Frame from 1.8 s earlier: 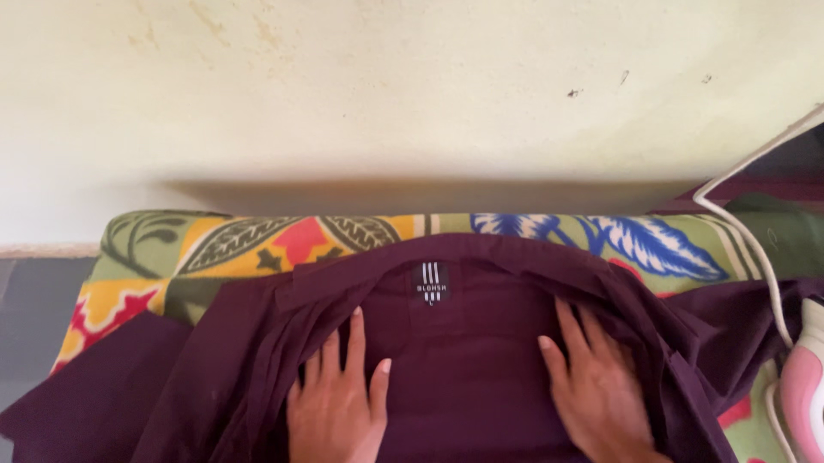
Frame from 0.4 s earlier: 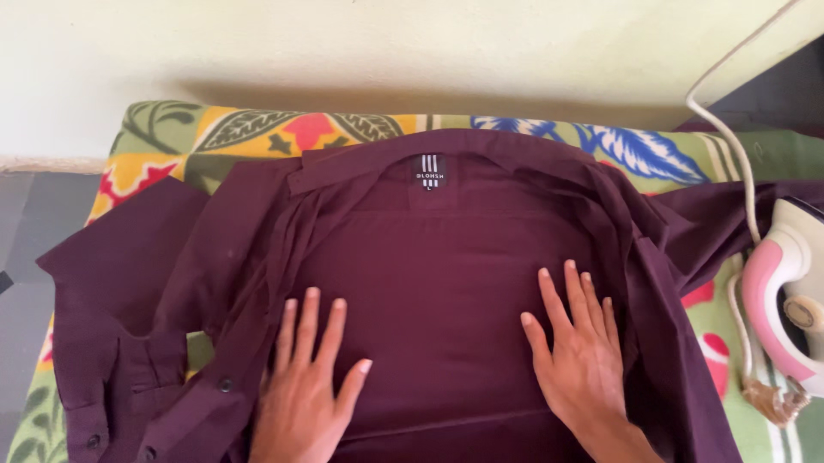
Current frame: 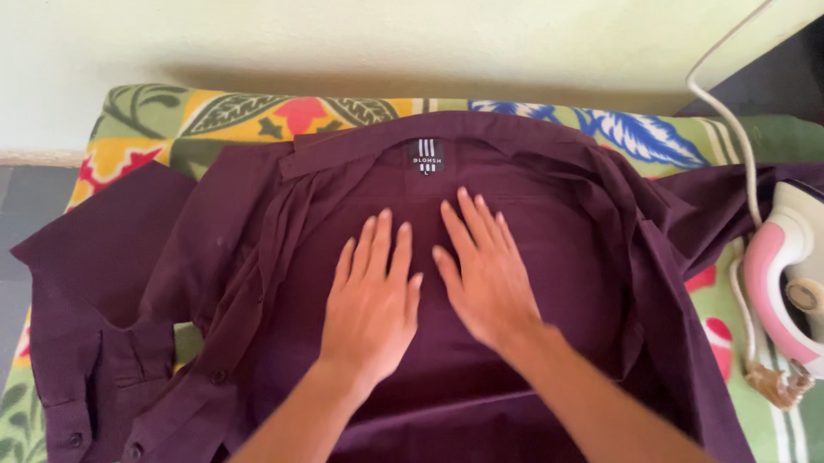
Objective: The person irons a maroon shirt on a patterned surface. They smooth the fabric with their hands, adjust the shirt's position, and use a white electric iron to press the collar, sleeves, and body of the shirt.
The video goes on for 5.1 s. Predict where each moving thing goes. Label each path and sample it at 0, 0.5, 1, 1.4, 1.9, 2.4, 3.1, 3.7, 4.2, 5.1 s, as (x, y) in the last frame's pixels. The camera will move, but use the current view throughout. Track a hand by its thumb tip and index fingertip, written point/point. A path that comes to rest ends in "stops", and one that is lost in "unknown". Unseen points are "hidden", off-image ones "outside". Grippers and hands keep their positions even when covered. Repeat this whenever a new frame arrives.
white and pink electric iron: (791, 277) (791, 277) (791, 277) (791, 277) (791, 277) (791, 277) (791, 277) (791, 277) (793, 302) (792, 290)
left hand: (419, 274)/(403, 223) (405, 212)/(395, 165) (411, 191)/(388, 145) (378, 182)/(341, 151) (380, 191)/(348, 168) (423, 245)/(395, 195) (360, 297)/(338, 238) (345, 327)/(304, 282) (446, 342)/(438, 262) (447, 372)/(447, 268)
right hand: (440, 250)/(449, 204) (473, 181)/(484, 137) (461, 173)/(489, 130) (512, 177)/(536, 148) (506, 185)/(536, 149) (449, 239)/(467, 198) (492, 269)/(504, 223) (572, 297)/(583, 254) (760, 333)/(793, 289) (730, 330)/(776, 303)

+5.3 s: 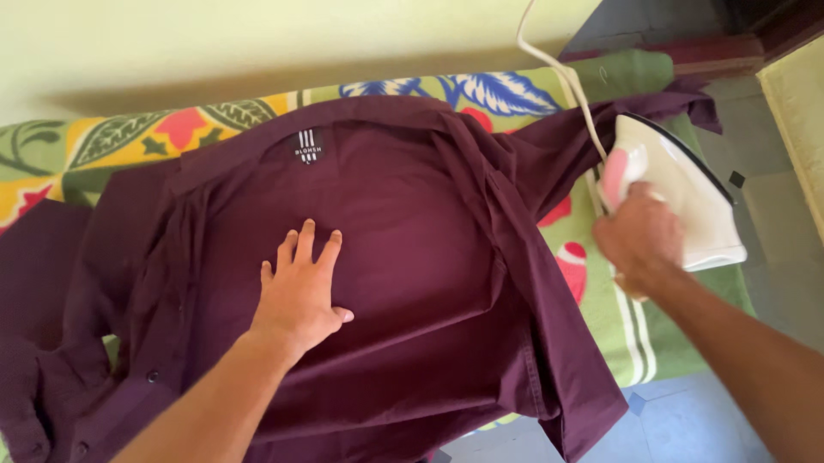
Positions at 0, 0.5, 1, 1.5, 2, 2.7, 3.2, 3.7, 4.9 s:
white and pink electric iron: (667, 199) (550, 215) (407, 257) (403, 230) (424, 284) (417, 217) (419, 299) (396, 218) (460, 259)
left hand: (346, 319)/(337, 231) (338, 324)/(328, 241) (280, 295)/(285, 250) (306, 220)/(290, 175) (302, 219)/(288, 171) (303, 221)/(288, 174) (302, 218)/(288, 170) (301, 216)/(287, 168) (377, 178)/(371, 137)
right hand: (617, 226)/(632, 206) (554, 202)/(550, 208) (374, 225)/(390, 226) (345, 161)/(362, 133) (372, 220)/(384, 182) (359, 130)/(372, 108) (380, 253)/(391, 209) (342, 135)/(357, 112) (437, 199)/(447, 160)

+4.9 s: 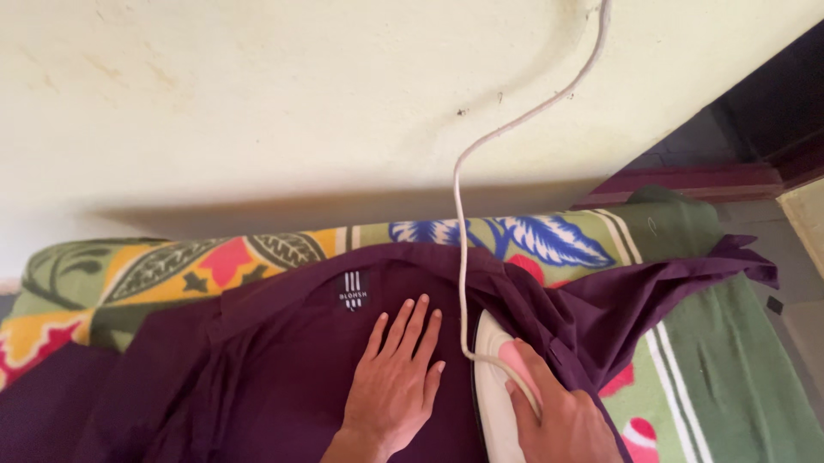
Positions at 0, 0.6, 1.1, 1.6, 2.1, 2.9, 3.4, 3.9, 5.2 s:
white and pink electric iron: (512, 401) (465, 352) (440, 341) (489, 355) (487, 366) (485, 345) (447, 345) (431, 356) (459, 422)
maroon shirt: (367, 401) (367, 401) (367, 401) (393, 355) (395, 361) (376, 396) stops
left hand: (442, 361)/(435, 312) (400, 319)/(405, 270) (360, 310)/(378, 264) (429, 260)/(436, 238) (438, 249)/(446, 235) (417, 328)/(408, 269) (380, 330)/(358, 269) (342, 323)/(316, 276) (358, 362)/(341, 313)
right hand: (509, 385)/(518, 334) (461, 323)/(466, 281) (433, 312)/(446, 274) (487, 335)/(503, 291) (489, 352)/(520, 318) (482, 300)/(504, 287) (435, 308)/(457, 288) (417, 316)/(440, 300) (458, 425)/(473, 367)

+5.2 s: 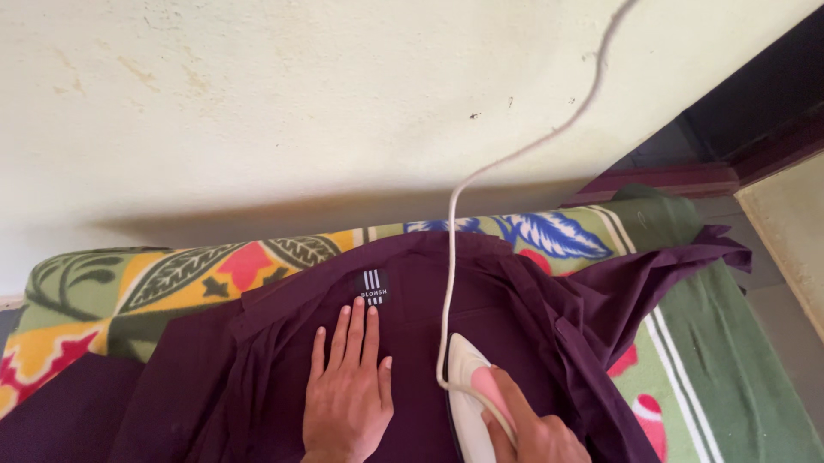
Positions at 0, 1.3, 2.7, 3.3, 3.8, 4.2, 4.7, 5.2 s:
white and pink electric iron: (487, 412) (519, 417) (508, 364) (531, 417) (501, 409) (490, 432) (469, 386) (468, 441)
left hand: (386, 357)/(367, 310) (417, 406)/(396, 354) (415, 410)/(397, 353) (413, 402)/(393, 351) (413, 405)/(394, 354) (412, 405)/(394, 354) (412, 407)/(390, 355) (406, 405)/(387, 355)
right hand: (486, 414)/(496, 358) (503, 371)/(508, 334) (486, 309)/(493, 292) (513, 367)/(515, 337) (484, 357)/(492, 329) (479, 388)/(489, 347) (450, 333)/(462, 320) (456, 395)/(471, 349)

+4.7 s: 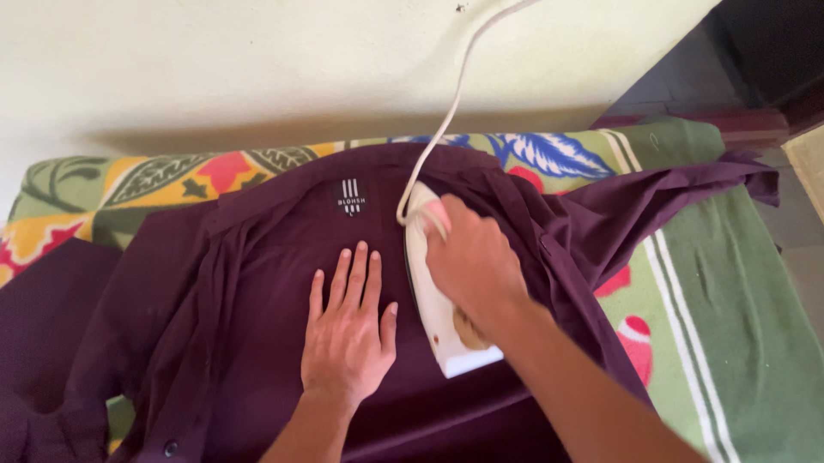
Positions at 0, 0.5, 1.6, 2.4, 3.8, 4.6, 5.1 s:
white and pink electric iron: (447, 280) (442, 331) (490, 321) (479, 303) (461, 254) (503, 248) (507, 283)
left hand: (391, 305)/(371, 255) (386, 303)/(369, 256) (383, 294)/(367, 247) (397, 285)/(387, 201) (375, 295)/(383, 193) (400, 223)/(417, 170) (389, 222)/(389, 170)
right hand: (428, 225)/(443, 217) (432, 286)/(452, 247) (481, 276)/(492, 238) (458, 269)/(463, 234) (454, 207)/(476, 183) (495, 193)/(514, 170) (493, 243)/(496, 212)

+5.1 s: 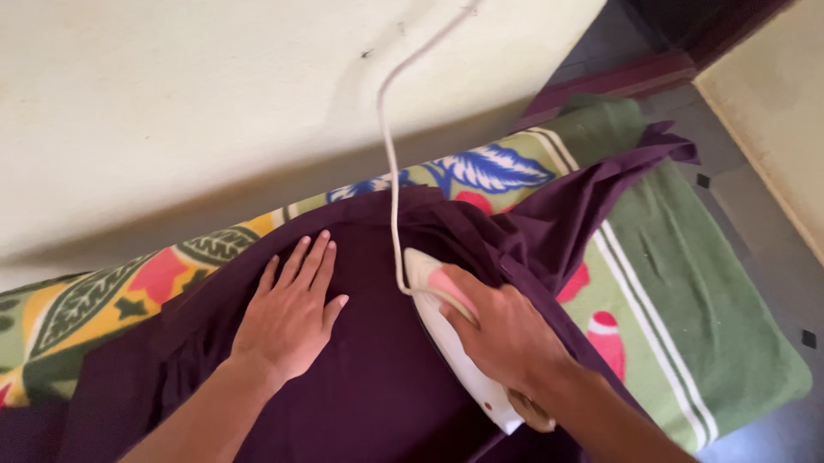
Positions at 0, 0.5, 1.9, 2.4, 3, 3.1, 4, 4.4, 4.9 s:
white and pink electric iron: (467, 342) (406, 317) outside (292, 359) (350, 450) (352, 443) (347, 446) (344, 393) (381, 433)
left hand: (344, 296)/(332, 242) (314, 335)/(292, 276) outside/(237, 348) outside/(237, 339) outside/(237, 341) outside/(237, 343) outside/(242, 355) outside/(248, 356) outside/(247, 359)
right hand: (445, 307)/(443, 268) (375, 269)/(386, 242) (317, 452)/(338, 383) (264, 307)/(287, 271) (344, 452)/(353, 385) (347, 449)/(358, 382) (323, 414)/(340, 359) (320, 359)/(336, 309) (360, 402)/(371, 347)

